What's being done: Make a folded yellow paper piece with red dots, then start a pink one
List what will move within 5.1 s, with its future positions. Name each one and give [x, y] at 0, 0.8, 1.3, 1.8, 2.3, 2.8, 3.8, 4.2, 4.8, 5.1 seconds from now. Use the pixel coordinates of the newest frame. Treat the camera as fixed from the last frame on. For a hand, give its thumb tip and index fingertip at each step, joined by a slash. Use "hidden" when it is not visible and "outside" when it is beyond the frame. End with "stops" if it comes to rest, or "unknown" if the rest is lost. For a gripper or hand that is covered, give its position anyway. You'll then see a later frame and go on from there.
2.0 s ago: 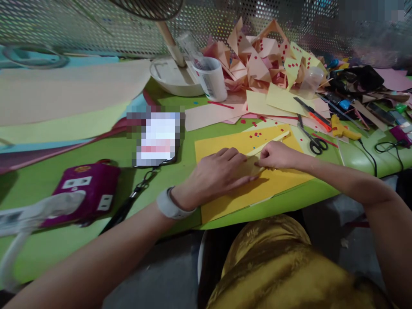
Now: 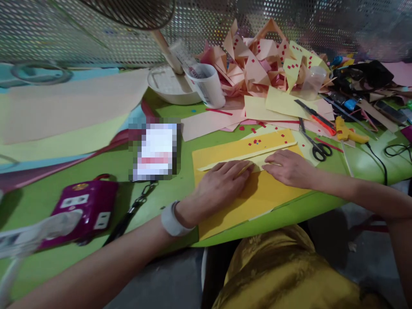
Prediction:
left hand: [244, 178]/[253, 172] [255, 186]/[254, 171] [255, 188]/[254, 172] [253, 197]/[255, 173] [232, 193]/[245, 181] [248, 172]/[239, 179] [265, 171]/[244, 181] [266, 172]/[242, 184] [249, 165]/[241, 157] [250, 168]/[243, 167]
right hand: [271, 171]/[263, 169] [267, 169]/[260, 166] [266, 178]/[258, 172] [267, 178]/[262, 173] [268, 177]/[261, 173] [265, 167]/[262, 164] [258, 168]/[272, 170] [270, 166]/[282, 167] [268, 171]/[269, 165] [275, 167]/[267, 168]

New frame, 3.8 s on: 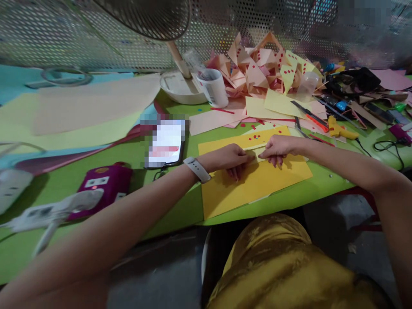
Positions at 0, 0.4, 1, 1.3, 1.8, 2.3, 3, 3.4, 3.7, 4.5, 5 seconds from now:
pale yellow folded paper: [254, 153] [258, 154] [252, 160] [254, 160] [252, 164] [258, 166] [264, 164] stops
left hand: [263, 163]/[243, 171] [264, 163]/[242, 174] [249, 157]/[241, 152] [249, 159]/[243, 160] [250, 161]/[246, 160] [253, 165]/[255, 160] [264, 177]/[265, 158] [264, 177]/[267, 158] [263, 177]/[265, 160] [273, 185]/[269, 159] [272, 183]/[269, 160]
right hand: [257, 162]/[269, 163] [268, 160]/[279, 160] [265, 165]/[267, 160] [272, 160]/[265, 162] [264, 177]/[255, 161] [275, 158]/[266, 157] [271, 158]/[269, 154] [266, 151]/[270, 153] [266, 150]/[271, 152] [269, 151]/[271, 152] [272, 150]/[274, 152]

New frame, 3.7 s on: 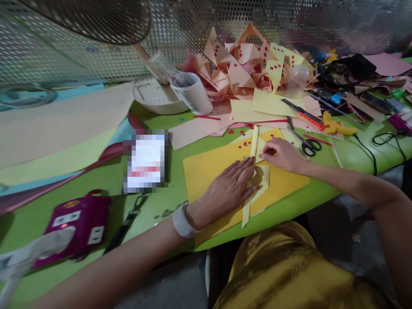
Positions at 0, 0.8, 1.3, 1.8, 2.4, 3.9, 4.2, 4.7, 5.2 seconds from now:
left hand: [258, 187]/[259, 167] [269, 195]/[263, 166] [268, 193]/[263, 166] [267, 193]/[261, 166] [269, 191]/[263, 165] [268, 190]/[266, 165] [267, 190]/[265, 165] [266, 189]/[264, 164] [265, 161]/[246, 164]
right hand: [260, 155]/[265, 157] [262, 156]/[265, 157] [265, 155]/[269, 157] [266, 155]/[269, 155] [267, 153]/[269, 151] [266, 162]/[280, 161] [260, 158]/[274, 162] [262, 161]/[275, 163] [263, 160]/[275, 162]

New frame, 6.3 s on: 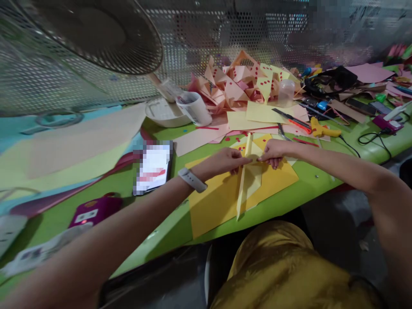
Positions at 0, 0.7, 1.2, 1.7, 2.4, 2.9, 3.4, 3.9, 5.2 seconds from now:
pale yellow folded paper: [250, 172] [242, 169] [244, 173] [245, 175] [243, 174] [243, 174] [242, 175] [245, 176] [246, 175]
left hand: [253, 163]/[240, 168] [237, 180]/[235, 169] [240, 186]/[243, 179] [241, 190]/[243, 187] [241, 190]/[243, 186] [237, 190]/[242, 185] [235, 189]/[240, 180] [250, 193]/[244, 173] [256, 195]/[245, 172]
right hand: [256, 163]/[267, 165] [242, 165]/[254, 164] [249, 172]/[254, 168] [251, 168]/[252, 170] [252, 169]/[245, 172] [252, 171]/[247, 173] [252, 172]/[249, 174] [251, 172]/[249, 172] [248, 172]/[258, 175]

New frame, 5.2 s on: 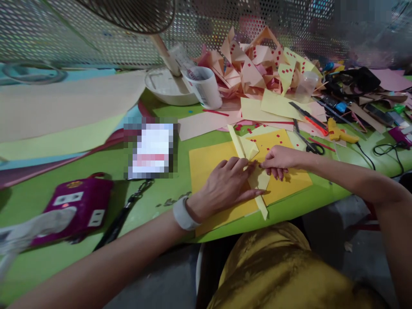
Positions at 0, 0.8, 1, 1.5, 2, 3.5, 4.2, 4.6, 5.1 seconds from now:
pale yellow folded paper: [256, 171] [256, 170] [256, 170] [255, 170] [253, 170] [261, 140] [246, 134] [238, 147] [235, 146]
left hand: [266, 194]/[254, 167] [264, 193]/[256, 167] [259, 172]/[255, 160] [263, 167]/[242, 176] [255, 167]/[238, 174] [239, 146]/[239, 153] [242, 120]/[253, 120] [243, 133]/[249, 138] [245, 137]/[250, 146]
right hand: [258, 168]/[269, 174] [257, 171]/[273, 174] [256, 171]/[271, 175] [254, 172]/[272, 174] [256, 169]/[272, 173] [260, 128]/[263, 130] [263, 133]/[253, 125] [257, 160]/[244, 157] [255, 172]/[244, 171]

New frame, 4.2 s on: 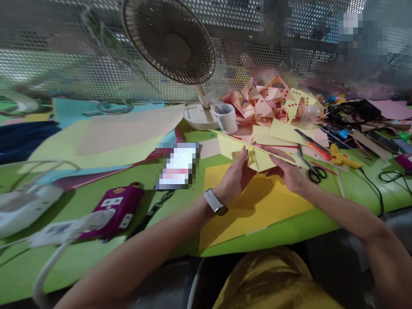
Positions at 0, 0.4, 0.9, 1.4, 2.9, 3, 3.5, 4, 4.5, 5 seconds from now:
pale yellow folded paper: [254, 156] [246, 168] [243, 167] [242, 161] [245, 159] stops
left hand: [251, 146]/[261, 145] [251, 155]/[256, 159] [253, 159]/[257, 167] [252, 161]/[257, 169] [256, 168]/[258, 169] [257, 168]/[259, 168] [257, 168]/[258, 170] [253, 166]/[257, 166] [254, 165]/[258, 165] [261, 171]/[264, 169]
right hand: [267, 157]/[260, 149] [261, 180]/[250, 177] [259, 191]/[249, 190] [257, 181]/[258, 187] [257, 174]/[264, 179] [256, 174]/[264, 178] [256, 174]/[263, 179] [256, 175]/[263, 179] stops

